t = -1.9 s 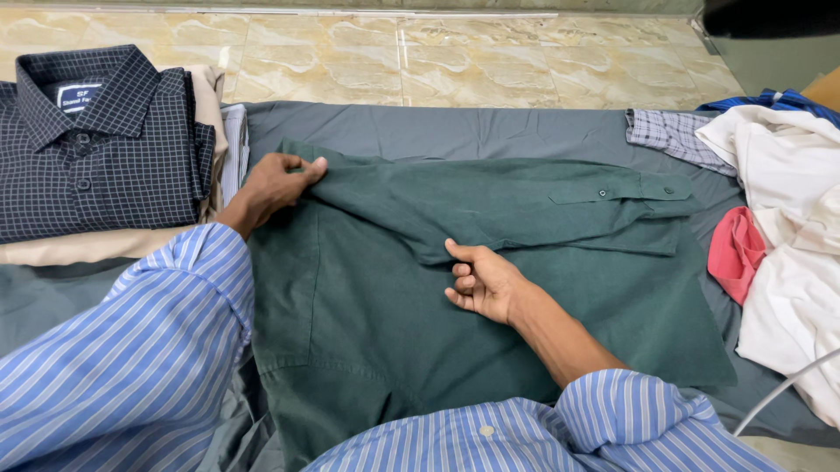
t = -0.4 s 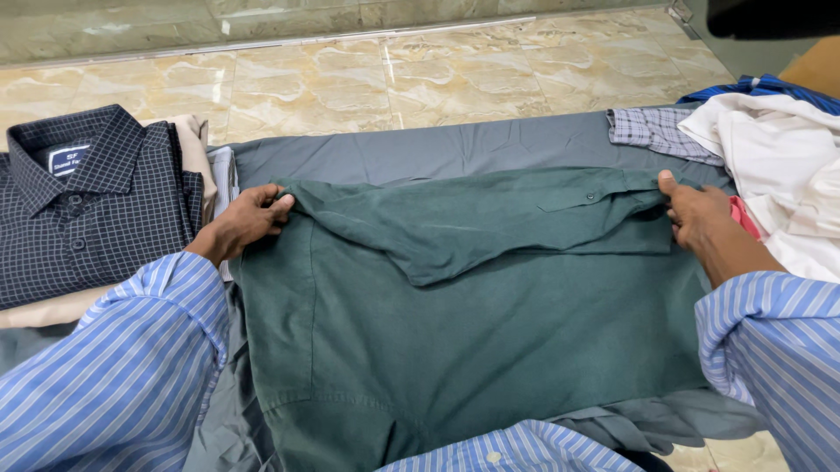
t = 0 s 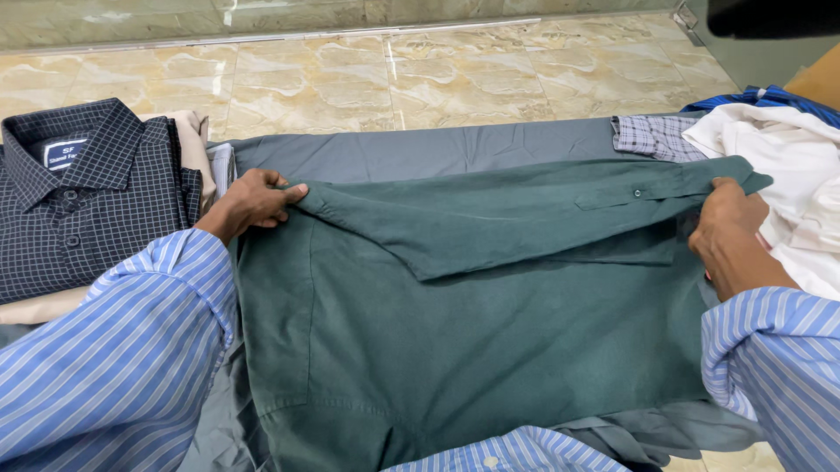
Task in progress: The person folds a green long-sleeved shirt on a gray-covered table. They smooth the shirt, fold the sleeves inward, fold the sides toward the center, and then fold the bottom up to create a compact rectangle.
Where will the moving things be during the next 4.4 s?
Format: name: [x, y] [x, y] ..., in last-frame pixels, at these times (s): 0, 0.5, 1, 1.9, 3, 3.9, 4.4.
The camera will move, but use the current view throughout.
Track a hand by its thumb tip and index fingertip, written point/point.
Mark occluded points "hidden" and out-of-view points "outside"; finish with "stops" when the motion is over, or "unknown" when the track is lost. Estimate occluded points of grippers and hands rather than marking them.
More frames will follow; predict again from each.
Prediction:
left hand: [304, 188]/[287, 194] [325, 177]/[289, 164] [317, 171]/[264, 161] [342, 201]/[288, 178] [306, 183]/[307, 208] [299, 171]/[298, 189] [295, 179]/[281, 184]
right hand: [721, 176]/[726, 181] [701, 215]/[685, 218] [694, 203]/[680, 209] [688, 223]/[678, 227] [682, 230]/[685, 235] [404, 275]/[407, 244] [410, 286]/[410, 269]

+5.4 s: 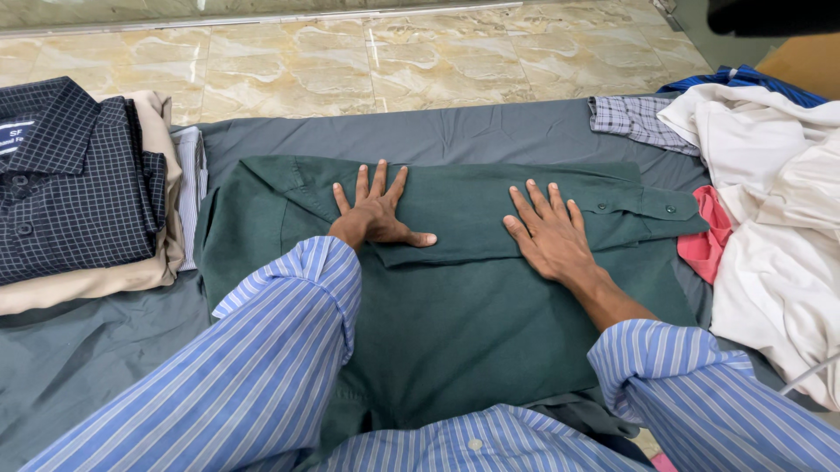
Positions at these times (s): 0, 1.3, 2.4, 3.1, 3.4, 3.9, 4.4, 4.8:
right hand: [509, 221]/[515, 190] [637, 199]/[655, 209] [595, 162]/[628, 140] [539, 215]/[553, 176] [522, 234]/[532, 197] [577, 188]/[586, 170] [584, 163]/[598, 170] [558, 189]/[573, 160]

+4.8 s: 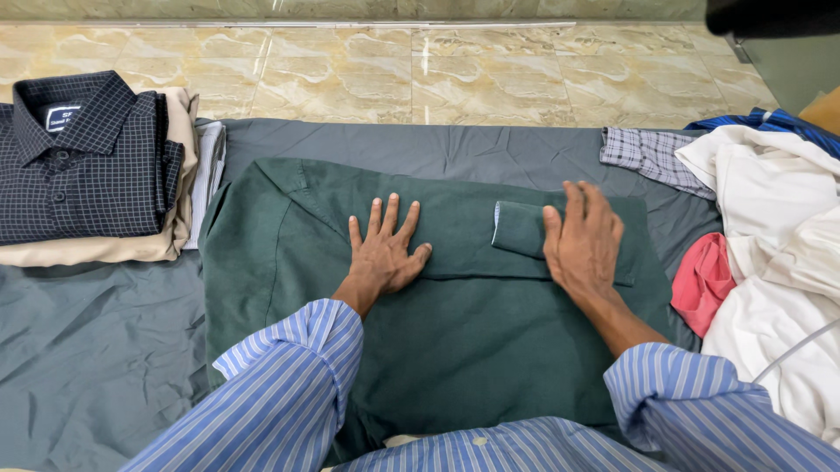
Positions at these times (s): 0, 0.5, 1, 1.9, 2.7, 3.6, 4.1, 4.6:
green long-sleeved shirt: [436, 299] [436, 299] [436, 299] [436, 299] [436, 299] [427, 308] [439, 332] [442, 321]
left hand: [427, 247]/[415, 203] [394, 218]/[375, 185] [350, 220]/[307, 163] [399, 231]/[384, 194] [409, 274]/[385, 204] [376, 355]/[372, 315] [386, 398]/[375, 348] [372, 424]/[363, 376]
right hand: [548, 212]/[569, 184] [524, 239]/[536, 207] [526, 236]/[537, 203] [525, 243]/[541, 207] [575, 305]/[608, 268] [678, 403]/[685, 391] [684, 428]/[696, 468] [677, 417]/[691, 452]

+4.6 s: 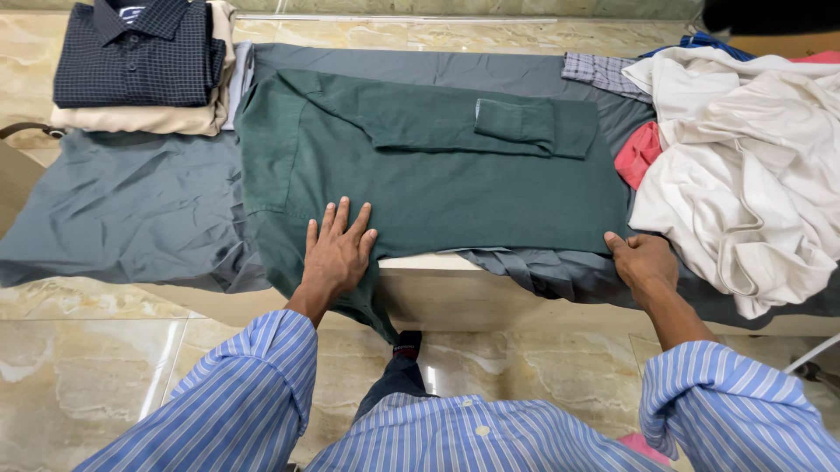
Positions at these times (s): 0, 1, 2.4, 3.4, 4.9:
green long-sleeved shirt: [428, 170] [436, 175] [431, 160] [413, 152] [412, 152]
left hand: [372, 233]/[366, 205] [287, 233]/[261, 235] [314, 133]/[302, 156] [322, 96]/[320, 125] [282, 155]/[275, 155]
right hand: [607, 236]/[619, 264] [613, 235]/[615, 255] [634, 172]/[627, 186] [613, 142]/[601, 147] [594, 174]/[618, 162]

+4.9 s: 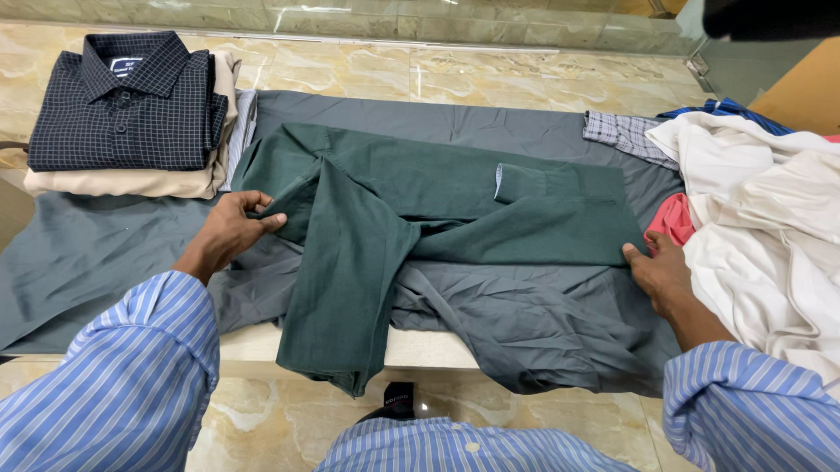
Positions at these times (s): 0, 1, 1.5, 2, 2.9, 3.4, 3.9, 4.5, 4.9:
left hand: [285, 221]/[276, 217] [260, 258]/[253, 228] [261, 214]/[246, 213] [280, 216]/[262, 214] [278, 212]/[251, 203] [326, 224]/[286, 249] [333, 220]/[345, 239] [341, 169]/[358, 179] [336, 165]/[359, 176]
right hand: [625, 246]/[650, 232] [638, 276]/[642, 260] [651, 250]/[645, 255] [625, 245]/[648, 244] [622, 249]/[645, 246] [538, 240]/[552, 238] [416, 264]/[413, 274] [398, 236]/[383, 245] [451, 196]/[430, 200]

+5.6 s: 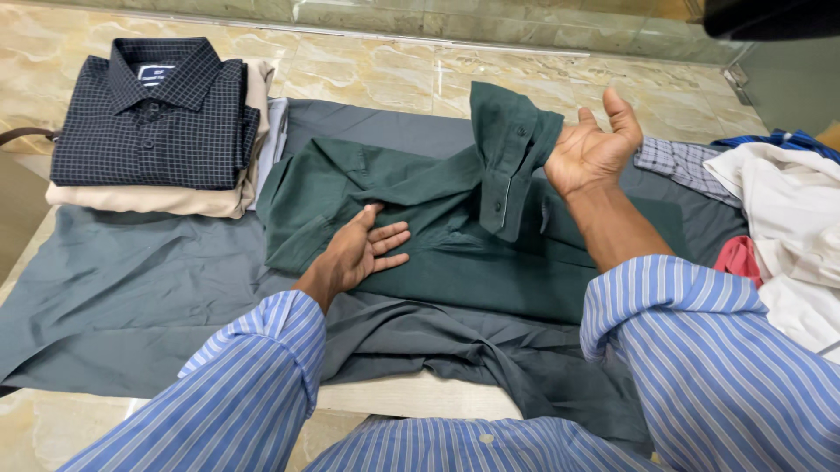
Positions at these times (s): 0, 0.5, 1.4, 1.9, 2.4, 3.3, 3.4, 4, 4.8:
green long-sleeved shirt: [466, 239] [463, 238] [467, 242] [473, 243] [475, 241] [484, 246] [484, 244] [483, 245] [476, 251]
left hand: [367, 207]/[381, 208] [372, 226]/[357, 203] [370, 229]/[362, 212] [362, 243]/[363, 227] [277, 256]/[254, 236] [288, 249]/[273, 245] [290, 248]/[275, 246] [287, 262]/[273, 269] [278, 284]/[263, 280]
right hand: [613, 96]/[578, 105] [661, 61]/[603, 81] [628, 236]/[626, 224] [700, 300]/[704, 287] [686, 288]/[691, 299] [718, 293]/[722, 302] [718, 293]/[721, 302] [709, 297]/[716, 306] [702, 299]/[714, 308]

